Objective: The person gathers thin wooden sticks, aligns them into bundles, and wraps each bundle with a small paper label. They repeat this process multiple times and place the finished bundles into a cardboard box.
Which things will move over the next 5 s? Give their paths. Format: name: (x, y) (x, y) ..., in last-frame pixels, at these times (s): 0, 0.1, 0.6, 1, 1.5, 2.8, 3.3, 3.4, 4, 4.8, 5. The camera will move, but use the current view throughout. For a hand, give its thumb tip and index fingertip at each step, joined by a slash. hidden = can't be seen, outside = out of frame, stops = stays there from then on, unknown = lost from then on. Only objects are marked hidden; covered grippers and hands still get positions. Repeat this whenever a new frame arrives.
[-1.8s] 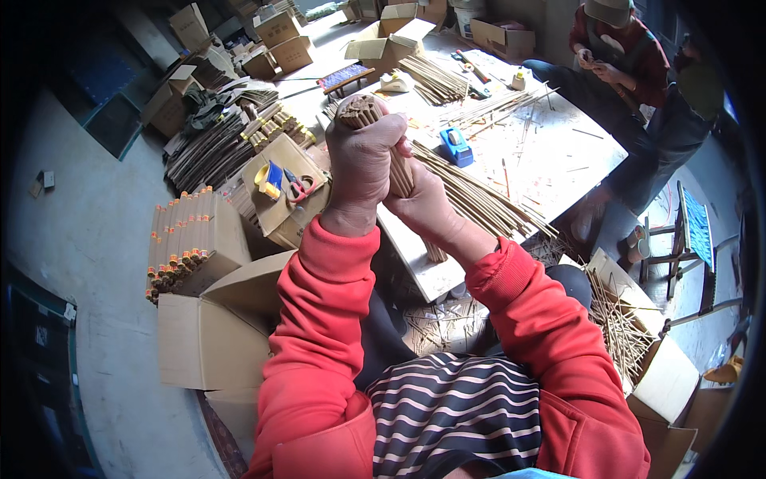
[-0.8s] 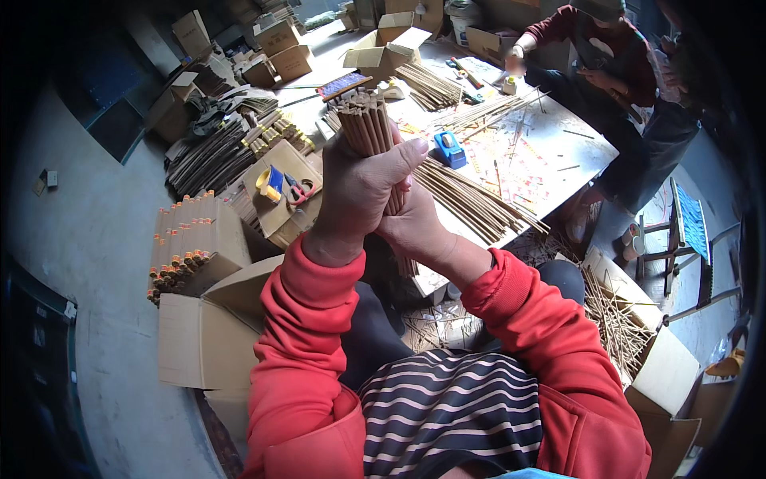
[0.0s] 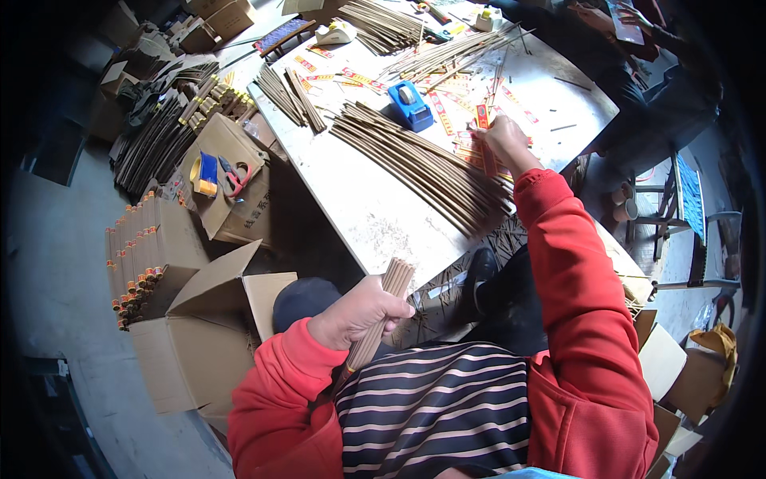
bundle of thin wooden sticks: (376, 323) (376, 319) (362, 346) (363, 367) (367, 369) (372, 371) (374, 372) (374, 370) (382, 374) (409, 348) (412, 348)
red and yellow paper label: (485, 134) (483, 133) (448, 248) (416, 311) (427, 325) (406, 307) (408, 310) (408, 310) (413, 318) (428, 317) (432, 324)
left hand: (411, 309)/(404, 305) (414, 308)/(409, 303) (407, 313)/(402, 308) (405, 335)/(415, 322) (411, 338)/(418, 324) (415, 322)/(422, 309) (383, 297)/(417, 315) (383, 297)/(417, 317) (392, 309)/(420, 325) (410, 323)/(412, 281) (415, 332)/(418, 284)
right hand: (477, 131)/(494, 134) (475, 130)/(491, 132) (443, 233)/(441, 232) (404, 308)/(412, 300) (408, 317)/(414, 320) (409, 313)/(423, 313) (410, 319)/(420, 319) (411, 320)/(420, 319) (415, 327)/(433, 310) (429, 332)/(435, 330) (435, 343)/(425, 331)

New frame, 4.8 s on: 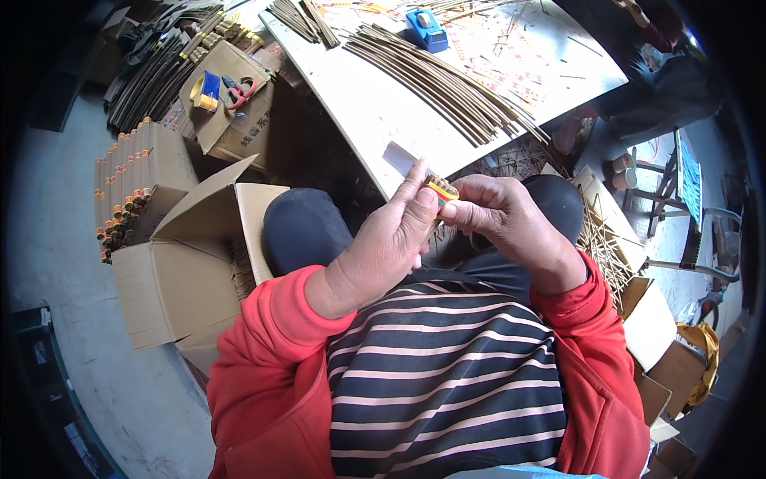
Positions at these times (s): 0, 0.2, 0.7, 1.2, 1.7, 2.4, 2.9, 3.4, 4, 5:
bundle of thin wooden sticks: (419, 234) (423, 231) (425, 267) (433, 274) (434, 270) (426, 272) (425, 275) (412, 267) (403, 260) (399, 267)
red and yellow paper label: (442, 198) (447, 203) (461, 226) (474, 236) (472, 231) (470, 239) (472, 264) (458, 246) (437, 205) (442, 229)
left hand: (427, 191)/(423, 168) (433, 198)/(430, 170) (454, 206)/(441, 183) (471, 214)/(473, 255) (461, 208)/(472, 250) (450, 225)/(476, 243) (451, 216)/(473, 246) (433, 205)/(458, 223) (433, 199)/(452, 200) (420, 195)/(458, 237)
right hand: (443, 211)/(447, 218) (451, 220)/(437, 215) (467, 250)/(448, 224) (485, 267)/(464, 230) (481, 247)/(463, 214) (483, 245)/(469, 229) (485, 264)/(477, 249) (541, 240)/(477, 204) (454, 218)/(451, 219) (451, 253)/(441, 194)

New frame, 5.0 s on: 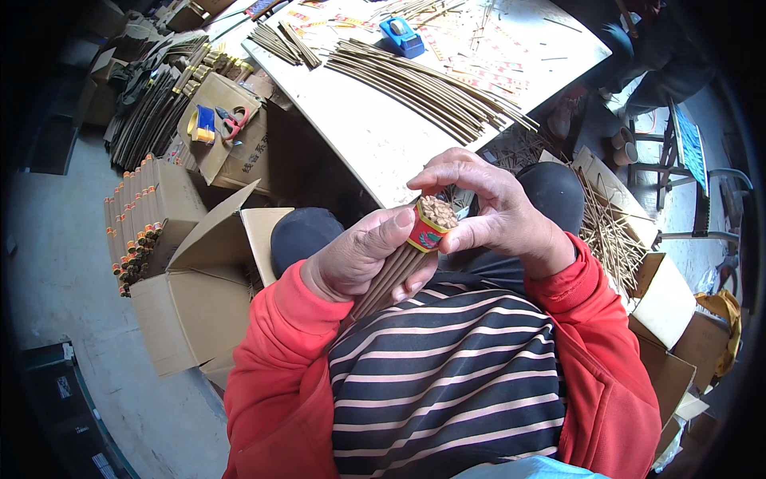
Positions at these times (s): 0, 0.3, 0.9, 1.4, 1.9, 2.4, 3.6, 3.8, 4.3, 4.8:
bundle of thin wooden sticks: (390, 273) (392, 267) (395, 258) (211, 130) (270, 126) (273, 133) (297, 154) (304, 163) (309, 157) (308, 152)
red and yellow paper label: (427, 232) (428, 222) (426, 210) (129, 75) (257, 107) (258, 109) (284, 102) (296, 103) (302, 99) (302, 98)
left hand: (400, 203)/(446, 238) (400, 187)/(446, 215) (419, 210)/(438, 215) (105, 110)/(170, 54) (240, 115)/(268, 99) (245, 113)/(271, 103) (290, 101)/(298, 101) (305, 102)/(308, 98) (313, 101)/(314, 98) (312, 97)/(312, 94)
right hand: (438, 255)/(423, 199) (436, 241)/(423, 191) (429, 234)/(430, 188) (423, 24)/(421, 27) (413, 39)/(421, 40) (431, 45)/(434, 49) (297, 92)/(303, 88) (297, 99)/(299, 93) (300, 99)/(302, 92) (303, 94)/(319, 83)

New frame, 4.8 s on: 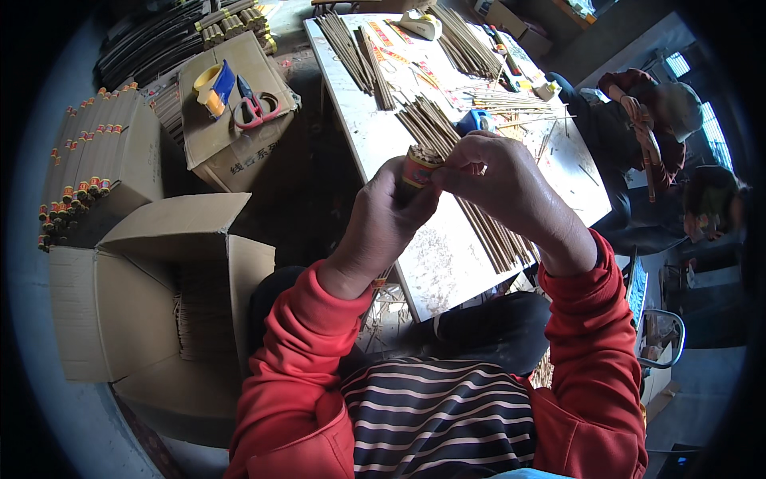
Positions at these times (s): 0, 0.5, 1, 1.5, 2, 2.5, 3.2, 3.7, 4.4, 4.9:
bundle of thin wooden sticks: (395, 239) (394, 257) (406, 258) (405, 252) (354, 238) (483, 230) (525, 195) (517, 320) (526, 340) (504, 312)
red and yellow paper label: (419, 171) (421, 173) (424, 182) (423, 186) (301, 121) (258, 152) hidden hidden (528, 422) (528, 422)
left hand: (440, 184)/(429, 173) (439, 191)/(432, 182) (420, 182)/(439, 194) (386, 161)/(441, 192) (244, 122)/(339, 119) (241, 161)/(302, 130) (473, 245)/(454, 203) (585, 215)/(566, 146) (625, 265)/(629, 198) (590, 248)/(509, 124)
right hand: (439, 178)/(451, 172) (439, 178)/(457, 171) (436, 190)/(448, 167) (443, 189)/(439, 175) (484, 189)/(475, 193) (498, 309)/(507, 238) (486, 235)/(495, 221) (470, 351)/(474, 327) (470, 353)/(475, 313) (469, 324)/(478, 299)

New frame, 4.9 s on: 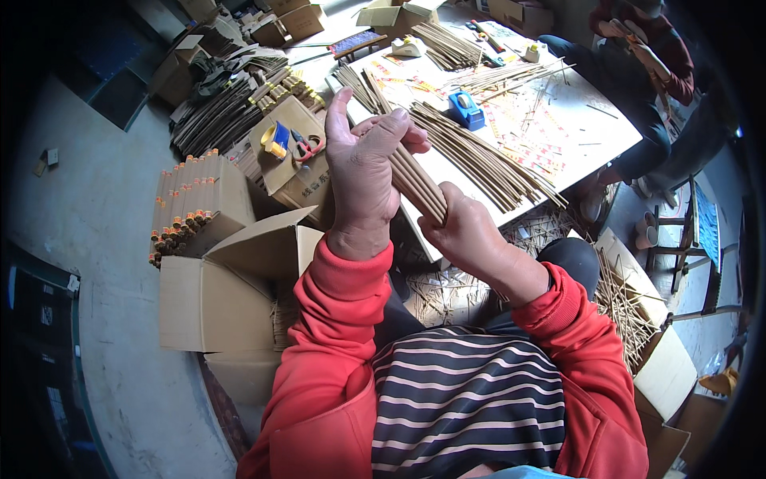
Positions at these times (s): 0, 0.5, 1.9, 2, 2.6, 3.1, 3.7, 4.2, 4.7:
bundle of thin wooden sticks: (429, 199) (438, 221) (443, 205) (448, 200) (423, 154) (415, 135) (409, 136) (411, 154) (424, 197)
left hand: (402, 113)/(353, 91) (402, 122)/(387, 89) (313, 81)/(339, 67) (319, 91)/(345, 75) (442, 72)/(410, 68) (433, 77)/(412, 49) (423, 84)/(404, 79) (418, 73)/(392, 69) (391, 81)/(383, 68)
right hand: (423, 224)/(434, 208) (407, 237)/(416, 218) (427, 211)/(431, 196) (428, 207)/(433, 192) (386, 179)/(401, 134) (386, 151)/(386, 120) (375, 168)/(381, 123) (392, 175)/(402, 149) (397, 213)/(408, 194)

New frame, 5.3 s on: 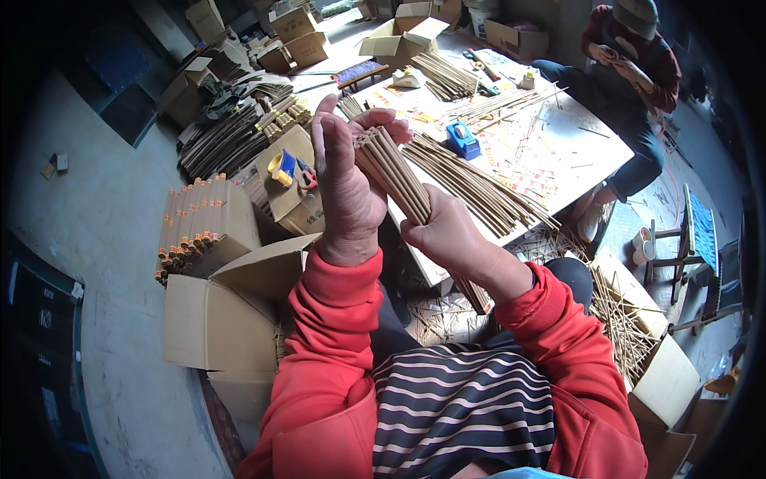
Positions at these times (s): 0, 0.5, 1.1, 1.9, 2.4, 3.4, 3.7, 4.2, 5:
bundle of thin wooden sticks: (419, 213) (416, 195) (413, 170) (456, 283) (398, 337) (423, 283) (424, 280) (426, 278) (422, 285)
red and yellow paper label: hidden hidden hidden hidden hidden (529, 169) (527, 163) (527, 172) (508, 169)
left hand: (334, 122)/(350, 102) (427, 143)/(412, 148) (433, 124)/(425, 136) (463, 270)/(464, 257) (453, 305)/(456, 295) (453, 273)/(449, 269) stops
right hand: (407, 224)/(412, 209) (404, 209)/(421, 186) (381, 187)/(396, 143) (436, 230)/(451, 229) (436, 252)/(441, 258) (528, 169)/(531, 167) (526, 157)/(531, 160) (524, 164)/(528, 163) (508, 168)/(508, 171)

